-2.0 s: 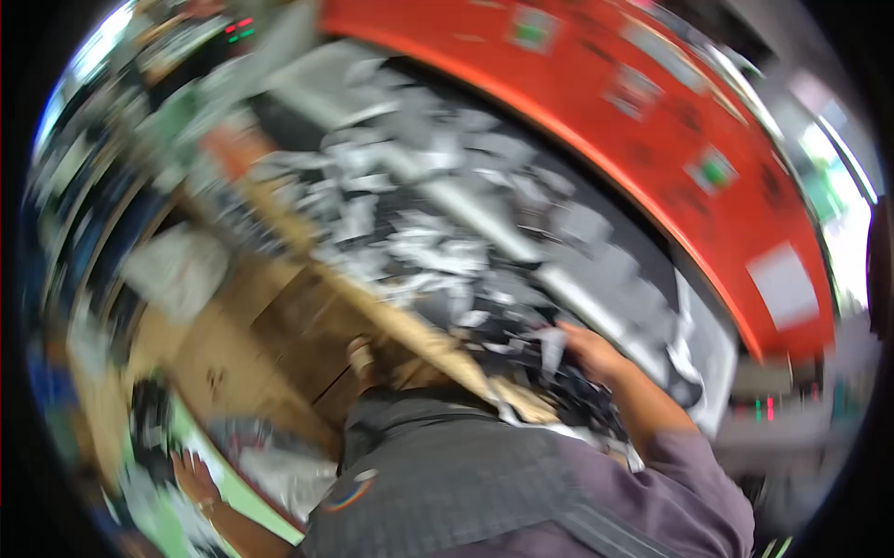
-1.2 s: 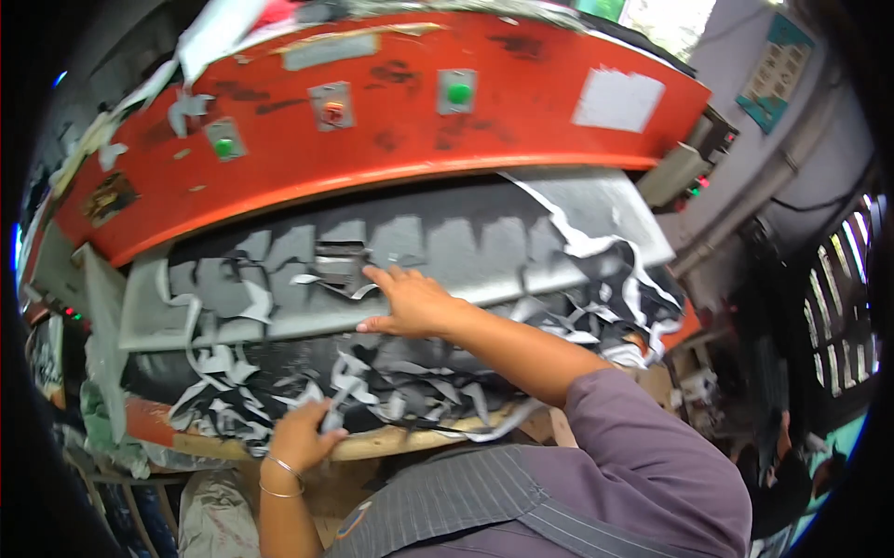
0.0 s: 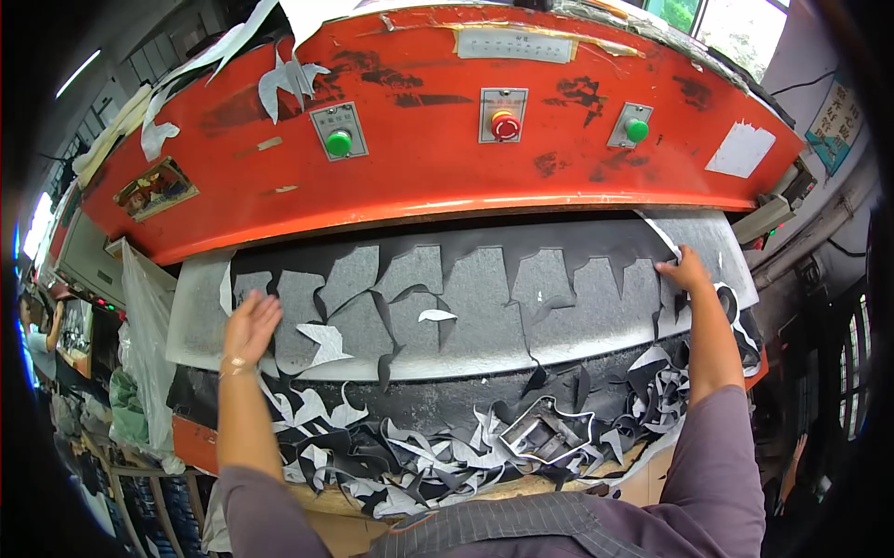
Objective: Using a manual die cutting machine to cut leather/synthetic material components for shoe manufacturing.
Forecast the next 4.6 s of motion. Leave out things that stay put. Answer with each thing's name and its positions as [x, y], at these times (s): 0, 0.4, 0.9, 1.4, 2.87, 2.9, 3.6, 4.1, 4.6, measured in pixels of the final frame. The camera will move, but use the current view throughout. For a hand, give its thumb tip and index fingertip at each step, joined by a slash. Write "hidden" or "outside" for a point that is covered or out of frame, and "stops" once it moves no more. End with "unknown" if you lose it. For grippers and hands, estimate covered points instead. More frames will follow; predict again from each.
metal cutting die: [545, 434] [545, 434] [545, 434] [545, 434] [654, 267] [652, 268] [666, 282] [650, 275] [653, 271]
large black leather sheet: [447, 244] [484, 232] [511, 261] [476, 272] [555, 262] stops
left hand: [250, 293]/[262, 293] [301, 243]/[301, 260] [318, 298]/[317, 318] [388, 395]/[365, 367] [626, 391]/[619, 363] [642, 378]/[635, 353] [665, 374]/[662, 356] [661, 374]/[658, 359] [672, 332]/[660, 318]
right hand: [657, 266]/[680, 250] [662, 263]/[671, 267] [696, 285]/[704, 290] [714, 302]/[720, 296] [676, 267]/[676, 272] [673, 267]/[673, 272] [659, 269]/[648, 264] [669, 264]/[669, 270] [671, 294]/[671, 263]

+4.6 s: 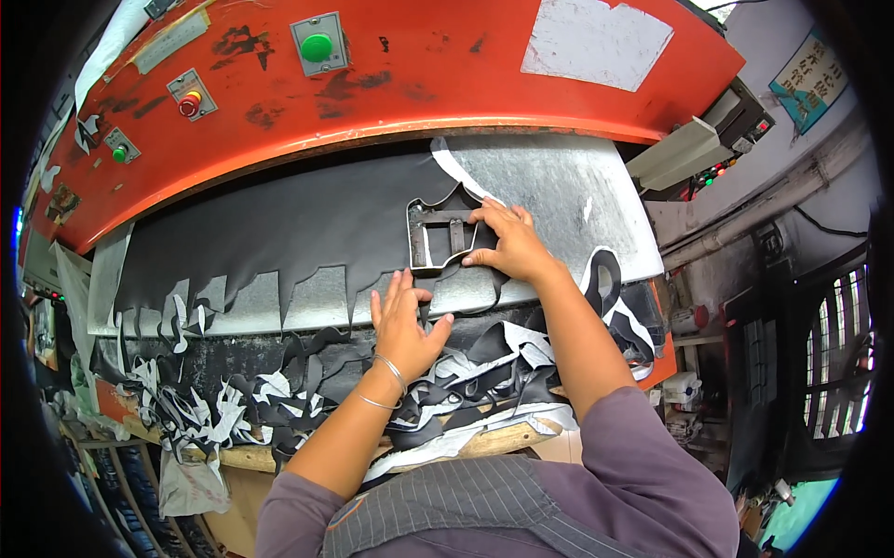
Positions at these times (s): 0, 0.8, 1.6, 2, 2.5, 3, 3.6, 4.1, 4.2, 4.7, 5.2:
metal cutting die: [441, 232] [447, 231] hidden hidden [426, 266] [484, 242] [415, 254] [366, 241] stops
sliding press table with white cutting board: [356, 328] [356, 328] [356, 328] [356, 306] [344, 318] [342, 333] [342, 333] [342, 333] [342, 333] [342, 333] [351, 337]
cut leather piece with white backing: hidden hidden hidden hidden hidden [463, 249] [500, 440] [439, 418] stops
left hand: [447, 321]/[427, 299] [445, 323]/[427, 297] [104, 300]/[91, 283] [364, 475]/[358, 465] [359, 478]/[352, 461] [474, 303]/[440, 240] [479, 453]/[479, 428] [335, 283]/[311, 235] [331, 264]/[314, 217] [334, 254]/[331, 206] [337, 256]/[332, 210]
right hand: [466, 265]/[473, 221] [470, 266]/[477, 219] [281, 250]/[333, 230] [399, 479]/[399, 457] [384, 416]/[406, 376] [481, 255]/[490, 223] [421, 271]/[425, 232] [391, 260]/[413, 220] [401, 273]/[420, 235] [399, 267]/[416, 239] [399, 274]/[414, 248]

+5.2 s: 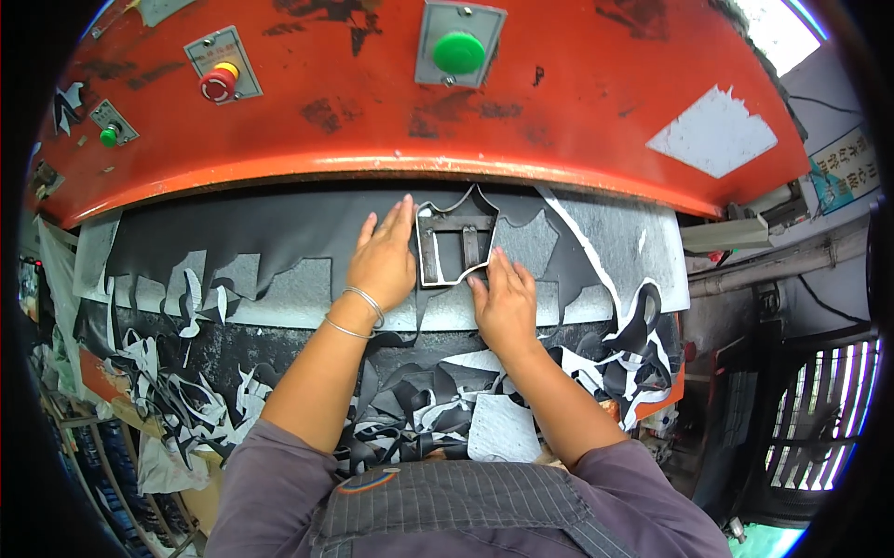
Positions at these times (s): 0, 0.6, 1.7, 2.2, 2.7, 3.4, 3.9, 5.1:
metal cutting die: [455, 239] hidden [441, 262] [510, 277] [528, 276] [472, 167] [469, 158] hidden
sliding press table with white cutting board: [388, 332] [366, 321] [366, 321] [366, 321] [366, 321] [366, 321] [366, 321] [361, 303]
cut leather piece with white backing: hidden hidden hidden [442, 234] [444, 237] [504, 436] [485, 421] [485, 421]
left hand: [402, 250]/[405, 198] [56, 260]/[73, 257] [357, 448]/[358, 431] [491, 334]/[462, 251] [445, 260]/[413, 218] [470, 445]/[482, 414] [441, 197]/[422, 148] [378, 494]/[366, 476]
right hand: [472, 281]/[493, 256] [447, 231]/[513, 190] [375, 343]/[423, 306] [524, 288]/[516, 270] [527, 319]/[532, 297] [485, 204]/[492, 168] [487, 191]/[509, 162] [399, 492]/[400, 480]

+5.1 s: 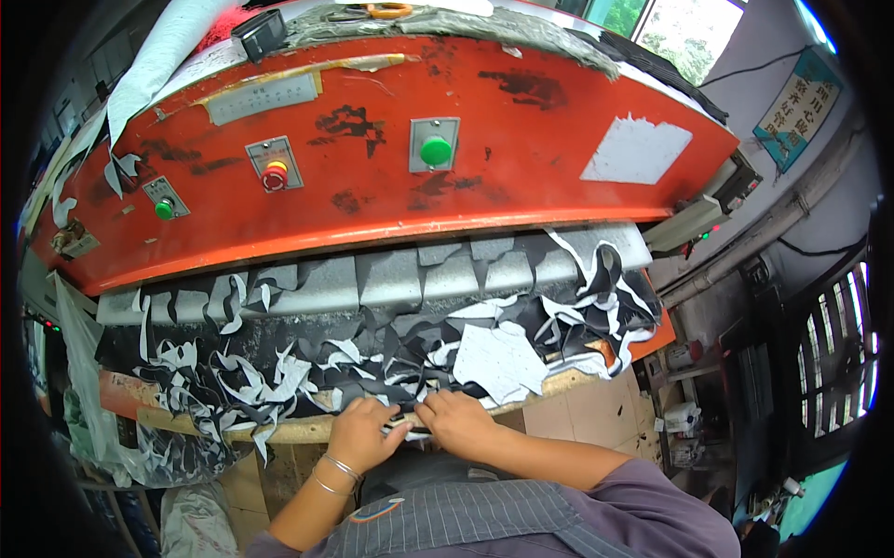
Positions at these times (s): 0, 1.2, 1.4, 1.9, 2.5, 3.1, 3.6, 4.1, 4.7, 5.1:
metal cutting die: hidden [479, 194] [523, 247] [490, 276] [434, 257] [395, 234] [376, 213] [390, 195] stops
sliding press table with white cutting board: [380, 318] [369, 334] stops
cut leather piece with white backing: hidden hidden [494, 269] [443, 338] [415, 345] [404, 343] stops
left hand: [407, 429]/[395, 413] [453, 260]/[424, 211] [505, 288]/[474, 226] [471, 326]/[474, 323] [364, 306]/[362, 298] [359, 287]/[357, 263] [371, 258]/[348, 204] [373, 246]/[357, 194] [361, 240]/[355, 225] [361, 243]/[356, 226]
right hand: [427, 429]/[426, 412] [487, 216]/[485, 204] [518, 258]/[514, 257] [489, 294]/[491, 286] [431, 226]/[433, 221] [419, 224]/[425, 230] [398, 245]/[416, 216] [402, 231]/[416, 204] [403, 228]/[401, 209] [403, 230]/[401, 211]

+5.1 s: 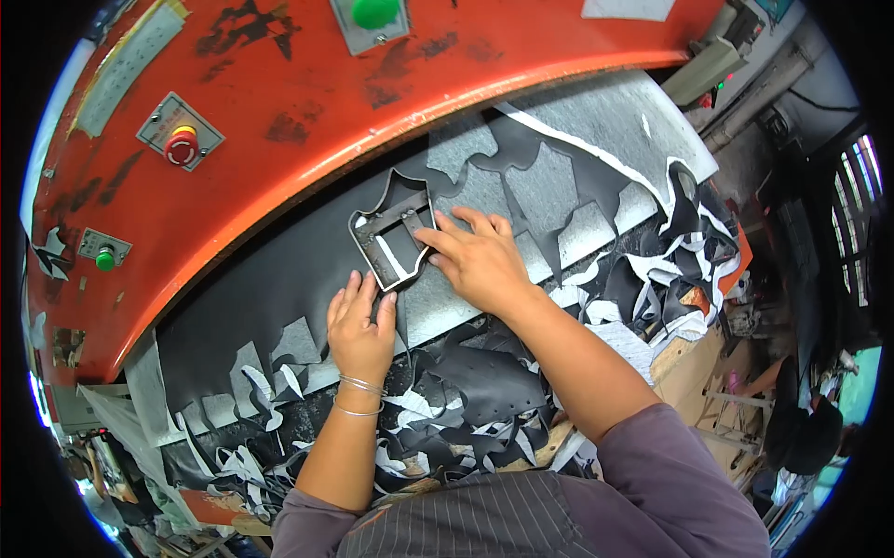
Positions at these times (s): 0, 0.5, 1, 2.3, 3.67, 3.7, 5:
metal cutting die: [395, 230] [381, 339] hidden [425, 259] [392, 186] [388, 186] hidden
cut leather piece with white backing: hidden hidden hidden [371, 313] [509, 436] stops
left hand: [387, 297]/[369, 277] [159, 371]/[167, 360] [221, 493]/[234, 498] [427, 369]/[369, 306] [406, 301]/[365, 265] [381, 269]/[334, 233] [344, 304]/[325, 282]
right hand: [437, 259]/[424, 232] [430, 240]/[460, 158] [486, 390]/[518, 373] [414, 290]/[421, 272] [417, 209]/[426, 162] [420, 211]/[436, 161] [468, 232]/[489, 199]

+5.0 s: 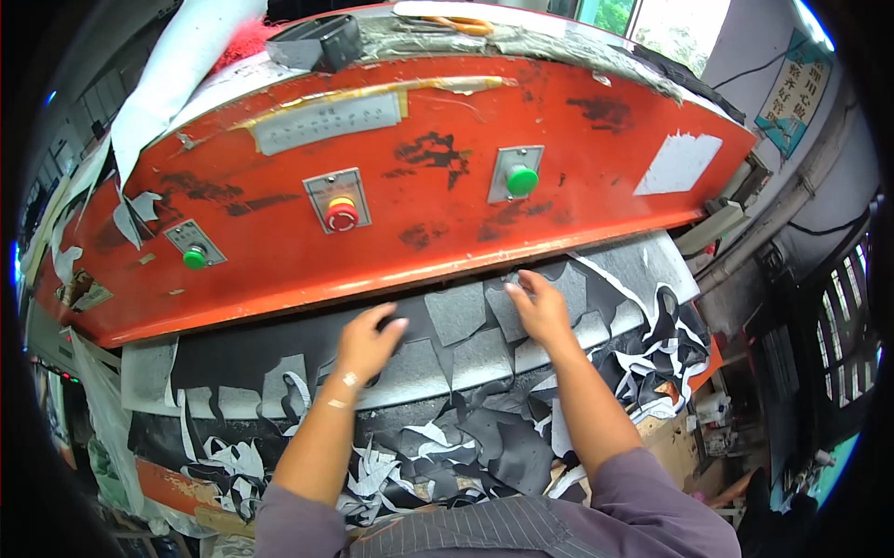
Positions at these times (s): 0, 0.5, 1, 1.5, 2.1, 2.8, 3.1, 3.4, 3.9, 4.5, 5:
metal cutting die: hidden hidden hidden hidden [453, 221] [500, 347] [556, 404] [485, 378] [412, 295] [397, 301] [391, 295]
sliding press table with white cutting board: [419, 402] [419, 402] [419, 382] [399, 393] [418, 393] stops
cut leather piece with white backing: hidden hidden hidden hidden hidden hidden hidden [467, 410] [463, 458] stops
left hand: [402, 320]/[385, 303] [188, 340]/[193, 363] [435, 531]/[427, 516] [428, 536]/[422, 514] [339, 501]/[322, 459] [497, 403]/[483, 318] [543, 435]/[544, 389] [465, 406]/[466, 405] [394, 391]/[364, 354] [394, 348]/[359, 285] [390, 339]/[354, 279]
right hand: [506, 287]/[521, 270] [546, 260]/[561, 261] [451, 522]/[447, 506] [444, 488]/[439, 460] [420, 248]/[425, 244] [503, 348]/[474, 341] [566, 390]/[548, 402] [500, 403]/[495, 402] [401, 342]/[409, 333] [416, 332]/[434, 286] [408, 331]/[436, 275]

